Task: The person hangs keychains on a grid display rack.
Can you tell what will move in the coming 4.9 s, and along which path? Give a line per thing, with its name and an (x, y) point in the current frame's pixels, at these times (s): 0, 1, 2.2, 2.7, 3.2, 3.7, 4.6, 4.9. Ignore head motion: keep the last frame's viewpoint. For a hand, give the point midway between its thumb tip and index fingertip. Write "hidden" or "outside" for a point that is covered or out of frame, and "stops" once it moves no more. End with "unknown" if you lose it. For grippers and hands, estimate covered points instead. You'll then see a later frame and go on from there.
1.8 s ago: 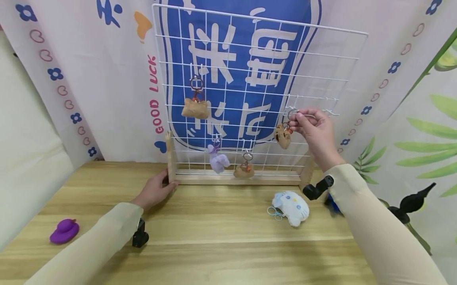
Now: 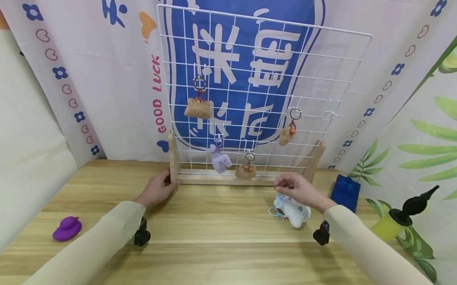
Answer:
white Hello Kitty plush keychain: (293, 211) (298, 225) (303, 230) (307, 233) (307, 235) (309, 234) (310, 234) (309, 228)
right hand: (268, 188) (265, 212) (275, 216) (280, 217) (278, 217) (278, 214) (287, 203) (292, 195)

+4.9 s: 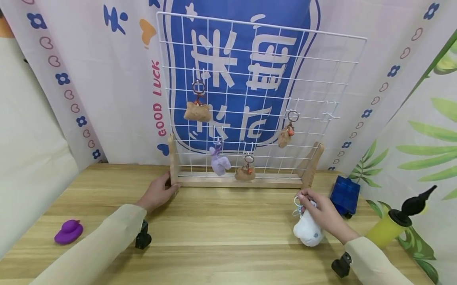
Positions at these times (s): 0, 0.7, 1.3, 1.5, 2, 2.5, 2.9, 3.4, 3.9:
white Hello Kitty plush keychain: (308, 229) (299, 196) (305, 178) (310, 172) (321, 164) (325, 149) (321, 146) (316, 147) (322, 147)
right hand: (292, 196) (305, 175) (318, 154) (323, 149) (335, 134) (341, 116) (332, 114) (328, 119) (342, 116)

